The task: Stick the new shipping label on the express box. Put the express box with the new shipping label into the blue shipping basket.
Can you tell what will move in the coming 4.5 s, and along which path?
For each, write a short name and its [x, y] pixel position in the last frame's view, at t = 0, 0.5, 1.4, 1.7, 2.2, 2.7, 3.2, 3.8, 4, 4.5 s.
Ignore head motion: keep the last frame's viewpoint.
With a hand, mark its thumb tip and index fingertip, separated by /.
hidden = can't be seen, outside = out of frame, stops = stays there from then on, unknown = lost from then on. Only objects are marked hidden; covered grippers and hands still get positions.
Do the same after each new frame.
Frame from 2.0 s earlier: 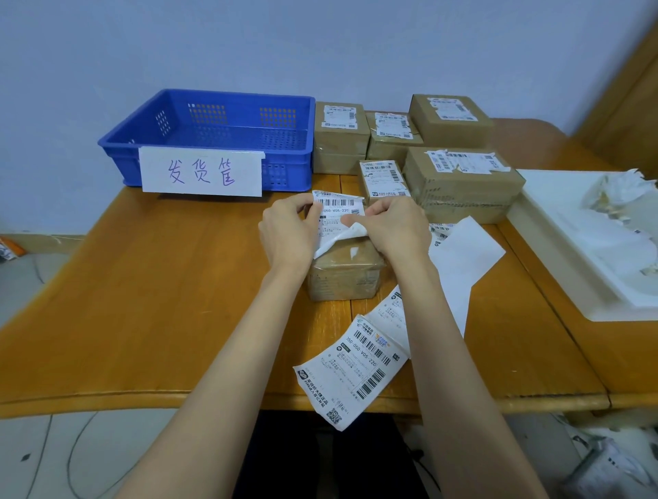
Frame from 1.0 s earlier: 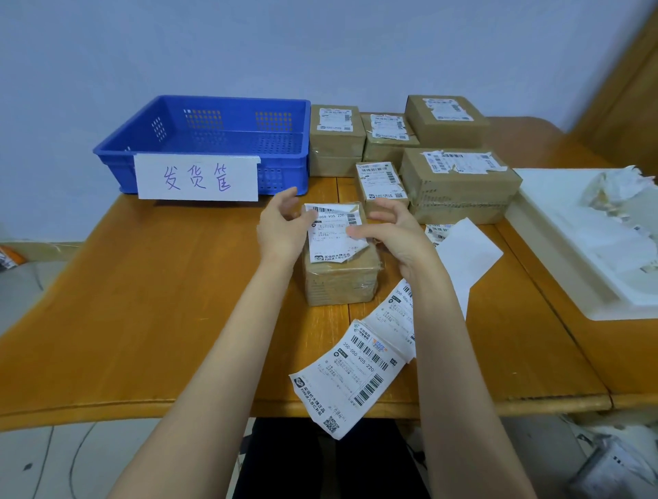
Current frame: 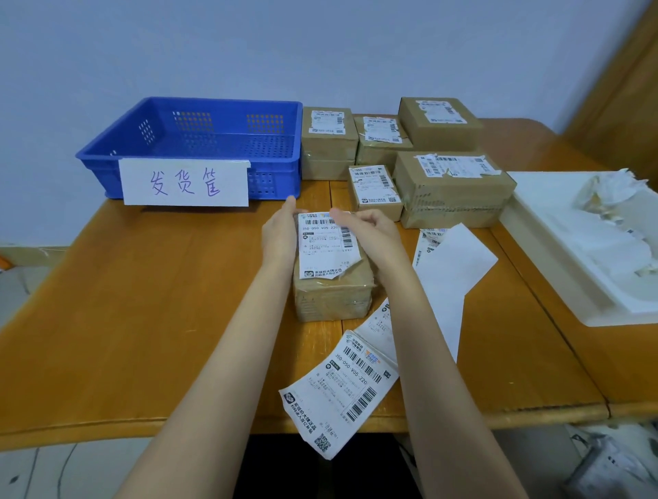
taped cardboard box: [333, 272] [323, 262] [321, 263] [322, 263] [322, 260] [318, 258] [317, 257] [300, 241] [274, 195] [261, 91]
new white shipping label: [328, 244] [318, 234] [319, 237] [317, 236] [319, 236] [314, 236] [313, 236] [299, 216] [272, 167] [260, 69]
left hand: [293, 198]/[310, 216] [313, 217]/[299, 197] [305, 219]/[307, 201] [309, 207]/[314, 220] [330, 226]/[307, 199] [305, 215]/[275, 214] [274, 196]/[273, 213] [304, 233]/[276, 224] [275, 179]/[249, 182] [259, 92]/[247, 98]
right hand: [331, 212]/[346, 223] [325, 231]/[342, 215] [307, 261]/[324, 214] [294, 269]/[319, 214] [338, 254]/[333, 214] [328, 216]/[346, 209] [328, 192]/[331, 210] [310, 218]/[318, 238] [283, 168]/[299, 196] [271, 72]/[286, 94]

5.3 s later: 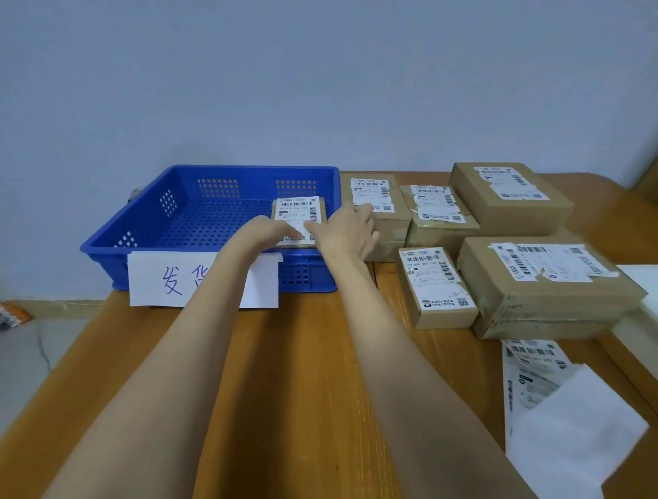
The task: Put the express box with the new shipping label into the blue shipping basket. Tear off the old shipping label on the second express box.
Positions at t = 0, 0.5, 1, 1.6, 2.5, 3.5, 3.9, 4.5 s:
small flat cardboard box: [436, 287] [436, 287] [437, 286] [420, 307] [362, 435] [357, 436] [358, 434] [360, 431]
worn white shipping label: [435, 278] [435, 278] [436, 279] [420, 296] [360, 418] [352, 423] stops
left hand: [296, 235]/[283, 232] [382, 222]/[372, 249] [431, 300]/[404, 300] [403, 324]/[382, 312] [356, 457]/[317, 430] [307, 394]/[321, 373] stops

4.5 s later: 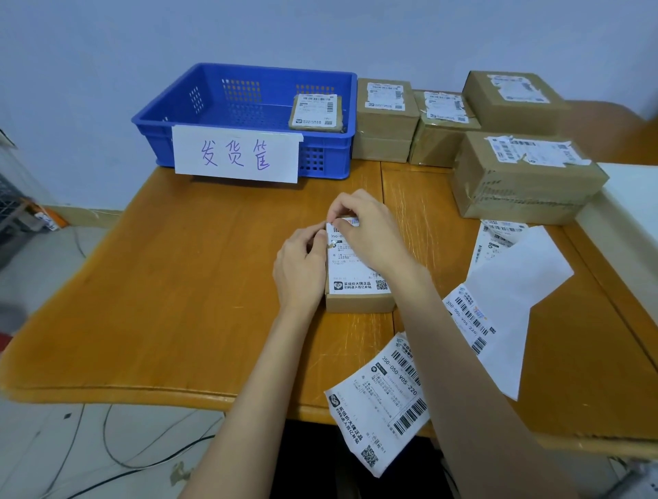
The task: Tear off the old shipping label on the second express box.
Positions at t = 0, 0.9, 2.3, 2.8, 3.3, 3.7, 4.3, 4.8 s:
right hand: [335, 220]/[328, 222] [335, 222]/[330, 219] [340, 220]/[339, 226] [333, 225]/[336, 231] [334, 228]/[330, 229] [342, 225]/[342, 227] [351, 214]/[337, 210] [348, 225]/[351, 218]

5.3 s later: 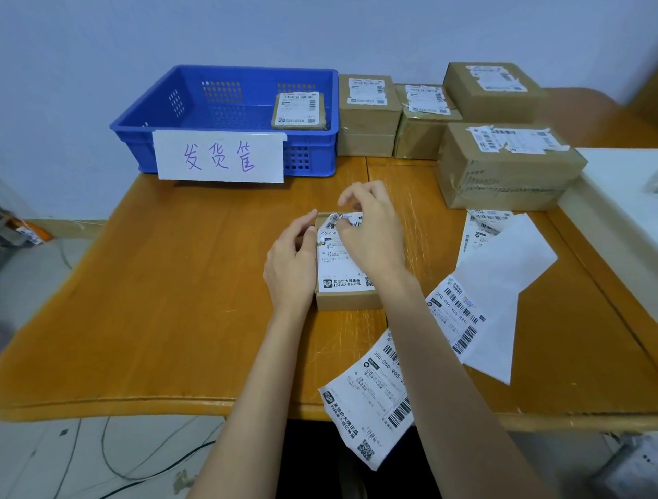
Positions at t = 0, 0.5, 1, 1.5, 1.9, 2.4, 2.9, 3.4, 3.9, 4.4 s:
right hand: [336, 217]/[336, 207] [337, 219]/[338, 218] [363, 214]/[355, 203] [354, 210]/[352, 211] [380, 215]/[374, 203] [370, 210]/[363, 211] [375, 207]/[374, 177] [345, 213]/[345, 217] [361, 207]/[356, 198] [346, 217]/[347, 216]

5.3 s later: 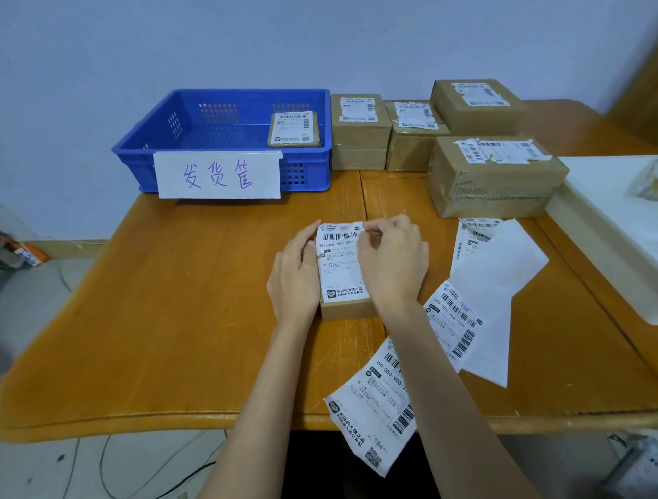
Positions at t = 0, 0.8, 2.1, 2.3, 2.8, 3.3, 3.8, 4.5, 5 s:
left hand: [304, 240]/[319, 221] [299, 238]/[318, 232] [302, 236]/[319, 234] [304, 235]/[319, 234] [304, 235]/[318, 236] [302, 243]/[316, 238] [303, 243]/[315, 235] [295, 246]/[318, 229] [292, 246]/[317, 229]
right hand: [367, 226]/[365, 221] [356, 223]/[349, 227] [359, 218]/[365, 223] [357, 231]/[360, 237] [373, 223]/[371, 225] [372, 237]/[370, 234] [370, 246]/[372, 247] [327, 256]/[326, 253] [323, 247]/[330, 246]

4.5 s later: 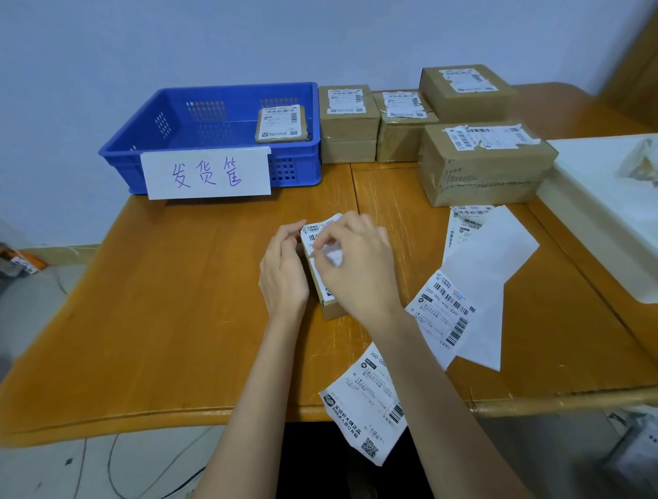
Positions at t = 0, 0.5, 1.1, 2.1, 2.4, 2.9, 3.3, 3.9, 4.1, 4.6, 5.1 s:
right hand: [317, 249]/[316, 246] [314, 240]/[321, 239] [313, 249]/[317, 249] [306, 249]/[318, 254] [324, 254]/[326, 254] [314, 252]/[322, 256] [312, 248]/[323, 242] [319, 251]/[316, 249] [336, 234]/[335, 257] [321, 251]/[332, 268] [317, 252]/[325, 267]

